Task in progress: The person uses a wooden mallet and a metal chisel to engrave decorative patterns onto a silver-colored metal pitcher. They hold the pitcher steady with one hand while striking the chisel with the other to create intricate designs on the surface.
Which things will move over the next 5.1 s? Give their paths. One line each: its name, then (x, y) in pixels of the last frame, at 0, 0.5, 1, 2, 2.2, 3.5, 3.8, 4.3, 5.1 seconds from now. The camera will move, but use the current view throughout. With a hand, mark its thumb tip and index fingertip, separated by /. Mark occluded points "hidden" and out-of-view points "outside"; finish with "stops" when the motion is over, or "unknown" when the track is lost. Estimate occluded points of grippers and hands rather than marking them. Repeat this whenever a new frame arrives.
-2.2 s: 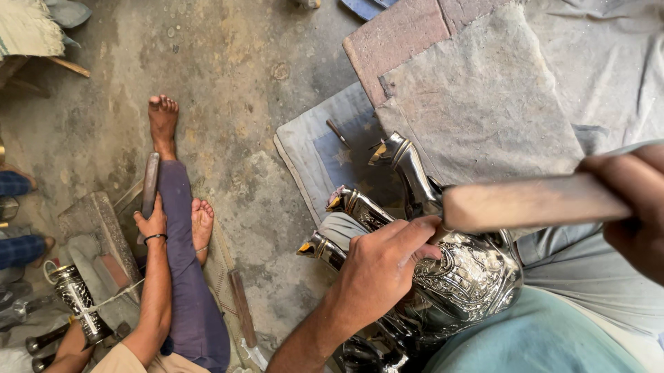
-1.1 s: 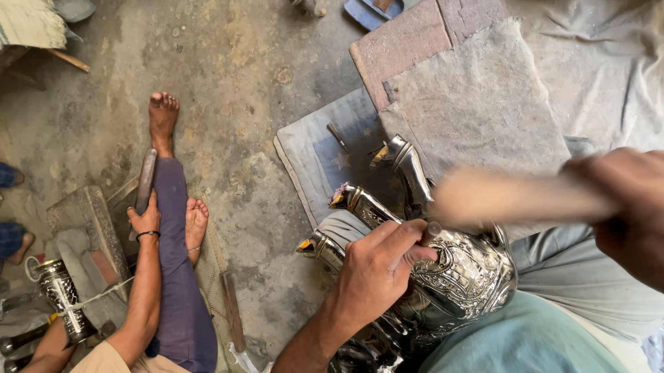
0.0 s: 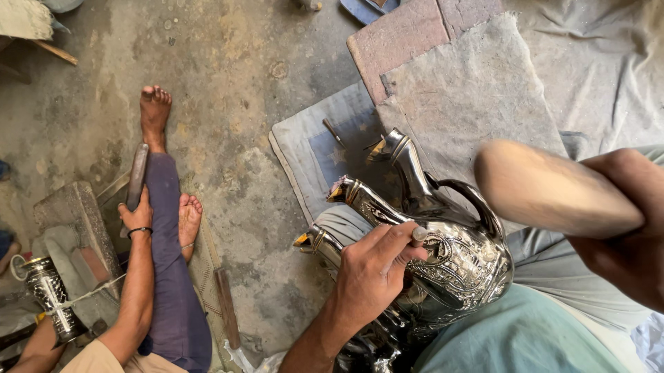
wooden mallet stick: (571, 195) (522, 210) (512, 220) (488, 242) (477, 248) (603, 170) (596, 163) (606, 184) (579, 282)
small metal chisel: (418, 237) (417, 243) hidden hidden hidden (435, 204) (447, 207) (470, 228) (488, 260)
left hand: (414, 248)/(421, 224) (417, 249)/(416, 231) (413, 253)/(412, 230) (412, 261)/(401, 247) (415, 261)/(407, 239) (450, 226)/(436, 197) (457, 234)/(453, 199) (455, 243)/(476, 213) (444, 246)/(501, 249)
right hand: (606, 222)/(566, 177) (587, 223)/(559, 181) (593, 228)/(551, 185) (572, 242)/(529, 191) (560, 245)/(518, 192) (615, 229)/(620, 169) (611, 218)/(621, 164) (604, 228)/(619, 189) (583, 277)/(613, 254)

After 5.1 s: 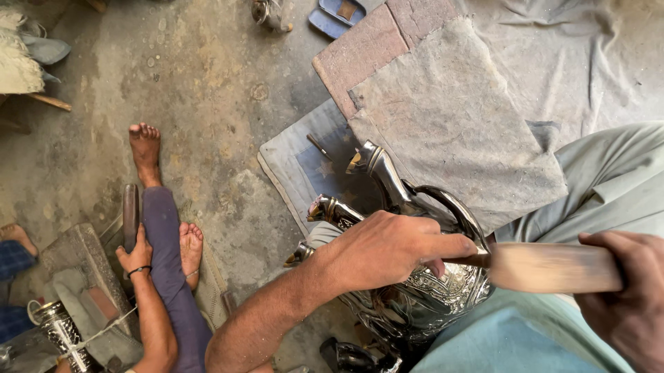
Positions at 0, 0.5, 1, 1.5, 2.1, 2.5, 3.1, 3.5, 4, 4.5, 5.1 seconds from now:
wooden mallet stick: (565, 268) (568, 254) (561, 247) (536, 230) (607, 221) (614, 169) (504, 136) (523, 136) (541, 123) (566, 137) (547, 208)
small metal chisel: (467, 259) (463, 255) (455, 253) (434, 250) (427, 253) (384, 221) (405, 219) (406, 218) (410, 227) (421, 239) (430, 253)
left hand: (425, 250)/(477, 247) (413, 248)/(463, 244) (412, 249)/(455, 244) (409, 253)/(439, 235) (404, 256)/(426, 245) (404, 237)/(394, 223) (420, 233)/(407, 217) (421, 236)/(409, 214) (421, 245)/(413, 216) (409, 254)/(423, 230) (408, 263)/(429, 241)
right hand: (569, 263)/(594, 237) (575, 250)/(598, 224) (565, 239)/(581, 237) (569, 234)/(570, 215) (556, 228)/(569, 213) (580, 234)/(583, 221) (549, 169)/(532, 130) (546, 173)/(522, 142) (535, 189)/(517, 162) (569, 198)/(544, 162) (556, 219)/(545, 187)

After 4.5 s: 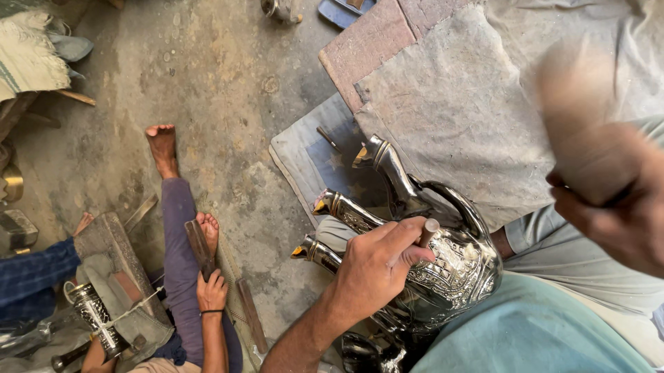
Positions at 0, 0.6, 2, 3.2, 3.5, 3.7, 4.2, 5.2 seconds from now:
wooden mallet stick: (586, 130) (561, 205) (546, 145) (514, 178) (518, 171) (519, 181) (528, 168) (540, 192)
small metal chisel: (426, 235) (435, 250) (420, 208) (418, 215) (418, 217) (416, 223) (413, 219) (428, 234)
left hand: (414, 250)/(428, 227) (413, 259)/(434, 238) (429, 226)/(420, 205) (430, 232)/(418, 212) (432, 235)/(419, 213) (432, 234)/(419, 213) (433, 239)/(416, 226) (438, 251)/(427, 225)
right hand: (587, 195)/(561, 157) (571, 217)/(560, 183) (602, 173)/(566, 130) (612, 177)/(558, 135) (617, 184)/(559, 133) (609, 184)/(555, 132) (616, 191)/(573, 142) (623, 203)/(581, 150)

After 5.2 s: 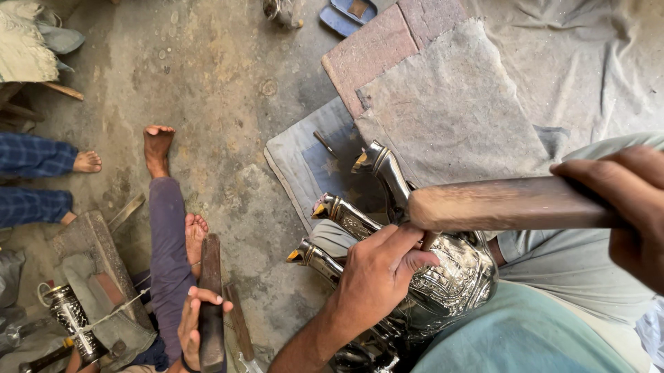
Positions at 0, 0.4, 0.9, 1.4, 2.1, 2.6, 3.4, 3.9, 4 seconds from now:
wooden mallet stick: (534, 203) (531, 211) (541, 221) (620, 213) (647, 240) (634, 252) (654, 234) (602, 240) (602, 246)
small metal chisel: (426, 241) (427, 245) (431, 254) (445, 254) (445, 268) (419, 230) (471, 238) (475, 246) (478, 250)
left hand: (435, 258)/(426, 232) (434, 260)/(428, 231) (433, 266)/(434, 242) (424, 267)/(440, 243) (421, 275)/(445, 254) (435, 254)/(438, 226) (436, 244)/(470, 230) (441, 245)/(475, 236) (440, 245)/(476, 238)
right hand: (612, 215)/(574, 164) (595, 224)/(564, 181) (602, 231)/(579, 192) (613, 239)/(581, 198) (595, 246)/(592, 219) (605, 259)/(609, 239) (582, 249)/(598, 228) (579, 251)/(587, 238) (580, 251)/(583, 239)

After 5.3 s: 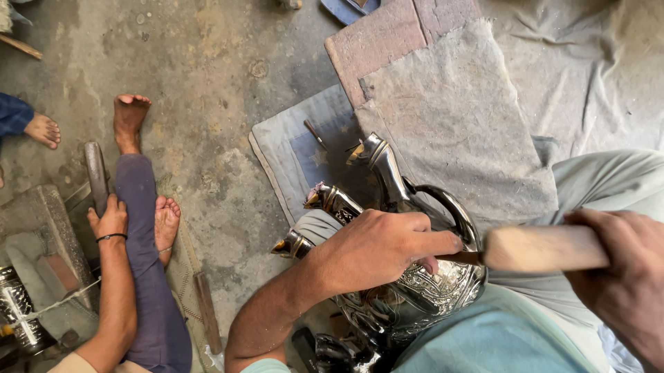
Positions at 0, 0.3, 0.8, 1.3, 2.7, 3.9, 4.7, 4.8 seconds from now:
wooden mallet stick: (552, 249) (623, 239) (551, 247) (620, 215) (553, 214) (556, 126) (353, 94) (368, 93)
small metal chisel: (462, 258) (459, 255) (458, 258) (453, 255) (373, 231) (282, 185) (314, 166) (319, 167)
left hand: (422, 247)/(460, 248) (423, 249)/(457, 246) (419, 249)/(450, 245) (412, 251)/(442, 246) (382, 238)/(382, 231) (305, 187)/(288, 179) (334, 169)/(318, 163) (335, 169)/(317, 162)
right hand: (551, 237)/(577, 210) (558, 239)/(566, 221) (564, 242)/(578, 224) (554, 230)/(572, 204) (579, 248)/(584, 224) (540, 184)/(564, 132) (395, 82)/(339, 54) (399, 75)/(348, 48)

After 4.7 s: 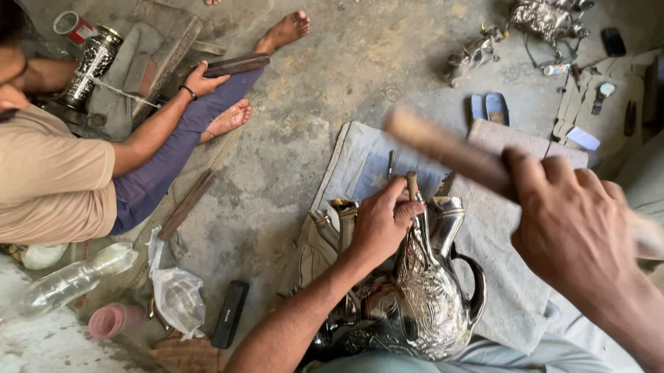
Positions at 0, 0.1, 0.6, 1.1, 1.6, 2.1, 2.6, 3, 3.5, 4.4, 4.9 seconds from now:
wooden mallet stick: (503, 174) (509, 182) (494, 164) (495, 163) (487, 168) (490, 161) (490, 161) (478, 155) (479, 171) (565, 199) (523, 215)
small metal chisel: (413, 190) (417, 193) (415, 190) (400, 196) (400, 202) (397, 201) (396, 208) (396, 208) (398, 220) (422, 227) (419, 225)
left hand: (425, 204)/(416, 191) (426, 205)/(419, 190) (425, 205)/(417, 193) (414, 208)/(408, 197) (415, 212)/(407, 203) (414, 212)/(405, 206) (413, 216)/(402, 215) (414, 218)/(403, 218) (416, 228)/(404, 229) (426, 245)/(425, 225) (423, 242)/(415, 230)
right hand: (539, 191)/(520, 148) (542, 190)/(523, 150) (523, 184)/(510, 154) (521, 177)/(508, 144) (501, 166)/(482, 143) (499, 155)/(485, 141) (492, 152)/(476, 145) (490, 152)/(481, 142) (495, 167)/(478, 151) (549, 253)/(557, 215) (555, 250)/(557, 219)

